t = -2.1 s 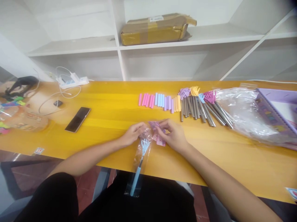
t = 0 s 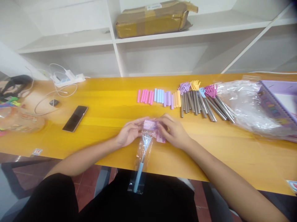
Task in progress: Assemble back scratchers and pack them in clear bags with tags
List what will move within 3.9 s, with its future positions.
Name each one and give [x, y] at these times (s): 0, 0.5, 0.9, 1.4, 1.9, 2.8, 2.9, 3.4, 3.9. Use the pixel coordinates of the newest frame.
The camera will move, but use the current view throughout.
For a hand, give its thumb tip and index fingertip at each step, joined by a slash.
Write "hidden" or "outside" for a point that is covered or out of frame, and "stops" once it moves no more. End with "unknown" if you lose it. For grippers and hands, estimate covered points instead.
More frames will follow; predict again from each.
blue back scratcher in a clear bag: [142, 162] [141, 164] [141, 163] [142, 163] [147, 160] [152, 165] [152, 166] [153, 169] [156, 175]
pink-purple paper tag: [149, 125] [149, 129] [149, 130] [150, 130] [150, 127] [147, 129] [148, 129] [150, 133] [151, 138]
left hand: [140, 127]/[149, 118] [141, 128]/[150, 119] [141, 128]/[151, 119] [146, 131]/[149, 115] [151, 134]/[152, 127] [151, 132]/[148, 133] [151, 133]/[147, 134] [152, 138]/[150, 138] [152, 144]/[154, 140]
right hand: [159, 125]/[153, 122] [157, 128]/[150, 125] [155, 130]/[148, 126] [157, 122]/[157, 124] [157, 129]/[153, 128] [150, 133]/[157, 130] [149, 134]/[157, 128] [152, 138]/[156, 130] [156, 143]/[156, 134]

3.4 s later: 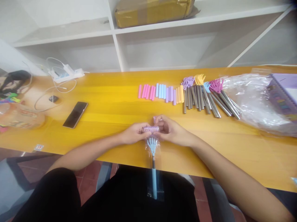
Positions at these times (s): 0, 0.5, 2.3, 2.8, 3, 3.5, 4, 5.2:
blue back scratcher in a clear bag: [154, 165] [157, 171] hidden hidden hidden hidden hidden hidden
pink-purple paper tag: [151, 129] [152, 135] hidden hidden hidden hidden hidden hidden
purple cardboard display box: [286, 100] [286, 100] outside outside outside outside stops
left hand: [154, 134]/[151, 134] [153, 141]/[155, 136] [150, 127]/[153, 127] [149, 128]/[153, 128] [150, 129]/[153, 129] [150, 129]/[153, 130] [150, 129]/[152, 131] [152, 101]/[153, 91]
right hand: [153, 134]/[158, 126] [158, 139]/[157, 131] [283, 94]/[288, 93] [275, 103]/[278, 108] [283, 104]/[282, 108] [247, 91]/[260, 92] [210, 88]/[208, 90] unknown

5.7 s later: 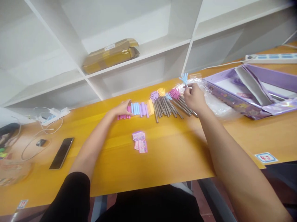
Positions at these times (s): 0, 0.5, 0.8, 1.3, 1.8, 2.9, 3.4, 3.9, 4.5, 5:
telescopic metal back scratcher with blue claw: [187, 90] [175, 94] [163, 101] [145, 122] [144, 125] [144, 126] [144, 126] [142, 128] [138, 133] [135, 138]
light blue handle sleeve: [132, 109] [131, 103] [125, 133] [123, 144] [123, 144] [125, 143] stops
left hand: [133, 116]/[131, 100] [133, 112]/[132, 95] [127, 128]/[130, 122] [125, 140]/[133, 141] [125, 139]/[132, 140] [129, 142]/[133, 136] [129, 144]/[132, 140] stops
right hand: [184, 89]/[184, 88] [168, 94]/[169, 94] [157, 94]/[156, 102] [146, 112]/[144, 121] [145, 115]/[143, 125] [154, 106]/[153, 110] [152, 108]/[151, 115] [150, 110]/[150, 118] [143, 119]/[146, 125] [136, 127]/[142, 131]

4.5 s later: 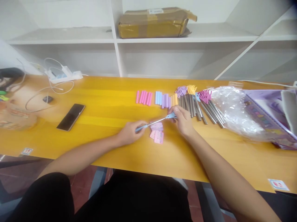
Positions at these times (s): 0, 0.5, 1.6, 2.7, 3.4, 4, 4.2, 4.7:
telescopic metal back scratcher with blue claw: [159, 121] [153, 124] [154, 121] [150, 125] [167, 123] [166, 125] [169, 124] [162, 120]
light blue handle sleeve: [141, 128] [141, 128] [140, 125] hidden [102, 112] [98, 116] [100, 113] [115, 113]
left hand: [144, 129]/[148, 126] [144, 131]/[149, 127] [145, 126]/[148, 123] [126, 119]/[126, 122] [101, 111]/[99, 114] [100, 117]/[95, 121] [100, 115]/[96, 118] [115, 113]/[113, 117]
right hand: [174, 108]/[170, 115] [163, 114]/[163, 120] [159, 121]/[158, 112] [182, 130]/[173, 128] [243, 137]/[235, 132] [237, 137]/[239, 135] [242, 135]/[246, 133] [213, 125]/[206, 125]

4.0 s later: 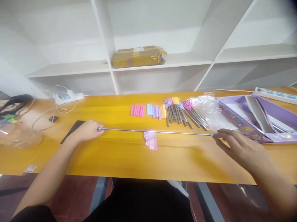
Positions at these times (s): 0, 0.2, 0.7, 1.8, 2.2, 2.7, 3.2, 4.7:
telescopic metal back scratcher with blue claw: [157, 132] [159, 131] [154, 128] [146, 123] [146, 123] [146, 121] [152, 126] [149, 120]
light blue handle sleeve: [99, 129] [101, 127] [114, 126] hidden hidden [136, 121] [98, 124] hidden
left hand: [101, 130]/[96, 134] [101, 128]/[97, 131] [113, 126]/[112, 130] [135, 122]/[135, 124] [135, 123]/[134, 125] [129, 122]/[129, 125] [96, 124]/[95, 127] [139, 121]/[139, 123]
right hand: [216, 137]/[217, 135] [219, 135]/[221, 133] [194, 129]/[190, 129] [153, 122]/[152, 123] [152, 123]/[151, 124] [157, 120]/[157, 122] [209, 127]/[210, 130] [157, 120]/[153, 122]

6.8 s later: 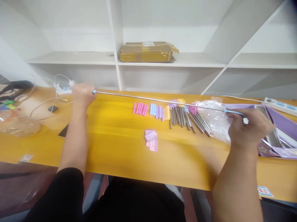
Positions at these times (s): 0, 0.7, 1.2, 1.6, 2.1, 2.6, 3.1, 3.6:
telescopic metal back scratcher with blue claw: [160, 101] [160, 101] [164, 103] [167, 106] [158, 118] [153, 122] [153, 117] [149, 107]
light blue handle sleeve: [94, 92] [102, 93] [108, 96] [116, 100] [131, 111] [145, 122] [144, 120] [142, 115]
left hand: [99, 91]/[100, 96] [98, 95]/[100, 97] [105, 97]/[105, 100] [113, 101]/[113, 105] [138, 120]/[140, 123] [143, 126]/[143, 127] [144, 122]/[143, 124] [143, 116]/[143, 113]
right hand: [225, 109]/[222, 111] [217, 112]/[217, 110] [219, 113]/[221, 110] [218, 114]/[220, 113] [176, 116]/[172, 116] [164, 119]/[161, 119] [207, 119]/[222, 118] [220, 118]/[219, 119]

